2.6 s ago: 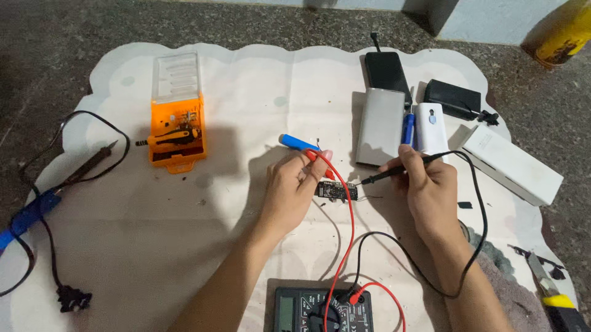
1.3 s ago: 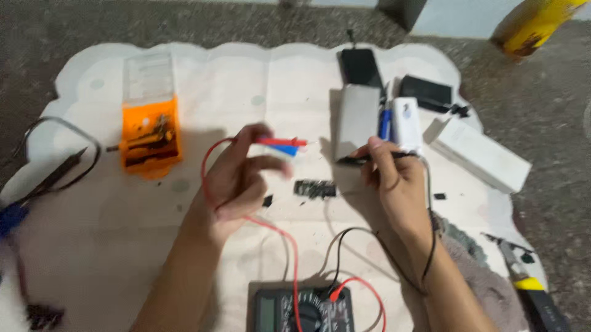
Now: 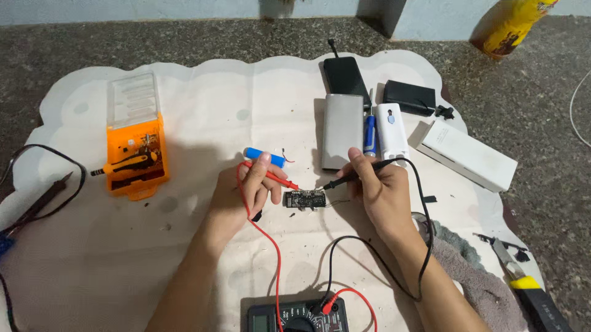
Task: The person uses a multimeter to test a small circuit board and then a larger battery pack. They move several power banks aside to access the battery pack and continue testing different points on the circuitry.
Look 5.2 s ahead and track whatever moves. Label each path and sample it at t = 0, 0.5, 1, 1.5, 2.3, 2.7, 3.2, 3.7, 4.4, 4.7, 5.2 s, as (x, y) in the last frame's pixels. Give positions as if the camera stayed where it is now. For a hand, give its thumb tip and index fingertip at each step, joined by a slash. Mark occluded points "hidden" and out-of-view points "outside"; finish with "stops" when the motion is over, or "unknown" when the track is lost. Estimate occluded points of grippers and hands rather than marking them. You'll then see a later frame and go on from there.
black multimeter probe: (353, 175) (350, 175) (351, 175) (351, 177) (347, 177) (346, 177) (343, 181) (347, 179) (342, 182) (334, 182) (331, 183)
right hand: (354, 151)/(343, 179) (352, 148)/(341, 176) (355, 150)/(344, 180) (354, 151)/(342, 179) (339, 159)/(338, 183) (345, 155)/(337, 181) (339, 159)/(334, 186) (346, 156)/(336, 183) (341, 158)/(332, 185) (331, 165)/(326, 186) (328, 165)/(324, 188)

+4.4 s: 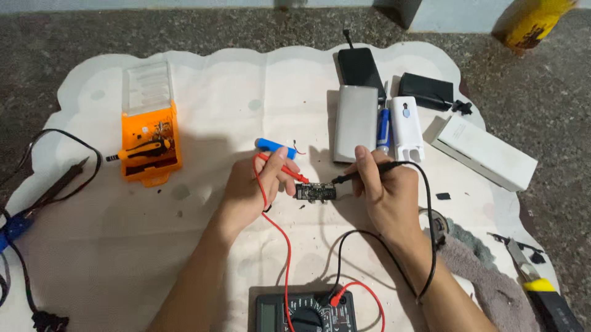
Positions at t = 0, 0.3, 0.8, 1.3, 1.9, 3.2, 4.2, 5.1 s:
black multimeter probe: (359, 173) (351, 174) (347, 174) (348, 175) (351, 175) (373, 166) (367, 169) (366, 168)
right hand: (359, 149)/(348, 176) (348, 155)/(342, 178) (346, 156)/(339, 179) (346, 156)/(341, 180) (349, 154)/(344, 181) (384, 137)/(364, 166) (371, 143)/(357, 171) (372, 141)/(357, 170)

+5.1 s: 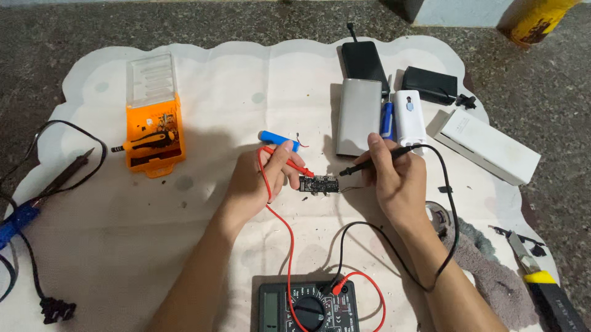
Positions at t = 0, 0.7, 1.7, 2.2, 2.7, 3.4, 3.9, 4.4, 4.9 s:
red multimeter probe: (290, 163) (289, 162) (288, 161) (287, 161) (287, 162) (275, 162) (279, 166) stops
left hand: (287, 141)/(299, 167) (286, 140)/(297, 167) (284, 138)/(296, 164) (284, 139)/(296, 164) (285, 141)/(296, 167) (269, 132)/(280, 169) (278, 140)/(286, 171) stops
right hand: (374, 136)/(359, 165) (375, 134)/(359, 163) (368, 140)/(355, 167) (367, 140)/(355, 164) (368, 140)/(355, 166) (368, 139)/(357, 165) (370, 137)/(359, 163) (374, 135)/(362, 166) (379, 134)/(364, 153)

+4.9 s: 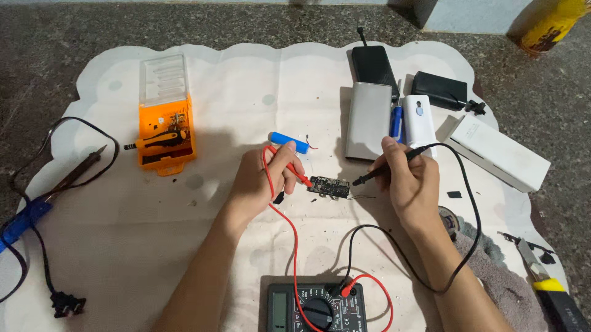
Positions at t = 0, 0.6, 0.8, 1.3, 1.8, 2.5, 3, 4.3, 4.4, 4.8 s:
left hand: (290, 142)/(298, 176) (291, 142)/(299, 174) (290, 142)/(299, 174) (285, 138)/(296, 170) (287, 140)/(297, 170) (286, 140)/(298, 171) (286, 141)/(296, 171) (288, 139)/(297, 179) (289, 139)/(296, 179) (281, 133)/(296, 173)
right hand: (390, 139)/(373, 158) (379, 143)/(369, 173) stops

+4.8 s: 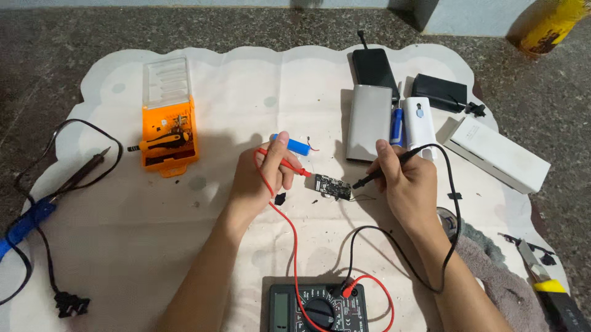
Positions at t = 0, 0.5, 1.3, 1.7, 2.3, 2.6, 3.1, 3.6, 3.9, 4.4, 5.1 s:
red multimeter probe: (287, 164) (288, 162) (292, 165) (293, 166) (293, 166) (293, 166) (292, 166) (293, 166) (292, 166) (295, 162) (277, 137)
black multimeter probe: (380, 172) (380, 171) (380, 170) (379, 170) (380, 170) (379, 169) (380, 170) (380, 169) (379, 169) (380, 169) (377, 156)
left hand: (283, 134)/(297, 173) (284, 133)/(300, 170) (293, 138)/(303, 173) (292, 137)/(303, 173) (292, 138)/(303, 173) (292, 137)/(303, 174) (293, 137)/(303, 173) (293, 138)/(303, 174) (293, 138)/(303, 172) (292, 147)/(305, 167) (264, 121)/(286, 137)
right hand: (380, 144)/(370, 173) (380, 143)/(370, 173) (381, 143)/(370, 171) (380, 142)/(370, 173) (380, 143)/(371, 170) (380, 145)/(371, 173) (381, 142)/(370, 172) (381, 142)/(370, 171) (380, 143)/(370, 172) (382, 143)/(371, 170) (359, 161)/(354, 155)

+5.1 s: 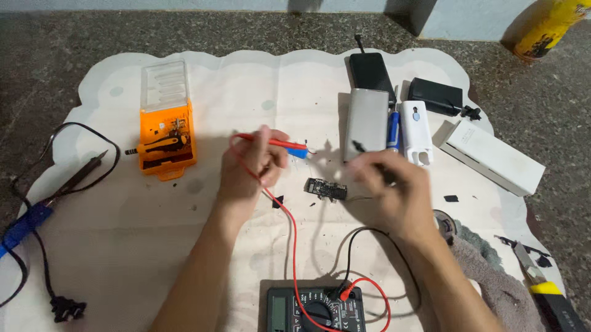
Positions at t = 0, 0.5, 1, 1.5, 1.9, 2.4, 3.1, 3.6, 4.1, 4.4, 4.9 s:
red multimeter probe: (275, 142) (263, 138) (279, 148) (280, 153) (263, 150) (194, 153) (211, 196) stops
black multimeter probe: (374, 162) (347, 180) (359, 170) (529, 141) (551, 132) (529, 153) (549, 172) (469, 202) (417, 222) (423, 221) (506, 298)
small black circuit board: (327, 189) (328, 192) (334, 189) (352, 193) stops
white power bank cover: (495, 155) (495, 155) (495, 155) (493, 150) (498, 127) (366, 228) (366, 228) (368, 227) (244, 179) (235, 204) (224, 213)
white battery pack with blue cells: (491, 161) (491, 161) (491, 161) (491, 161) (491, 161) (493, 160) (490, 182) (424, 232) (384, 261) (367, 260) (360, 232)
left hand: (262, 127)/(284, 143) (243, 120)/(271, 135) (268, 130)/(291, 148) (274, 140)/(289, 156) (264, 138)/(273, 143) (208, 144)/(202, 137) (248, 202)/(248, 166) (370, 276)/(347, 219) (248, 219)/(213, 191) (268, 233)/(244, 199) (331, 245)/(308, 194)
right hand: (356, 167)/(351, 161) (335, 200)/(336, 183) (344, 186)/(346, 169) (481, 156)/(511, 136) (496, 157)/(531, 130) (477, 174)/(509, 146) (498, 209)/(522, 174) (433, 250)/(451, 213) (392, 275)/(404, 231) (386, 265)/(405, 222) (477, 292)/(478, 277)

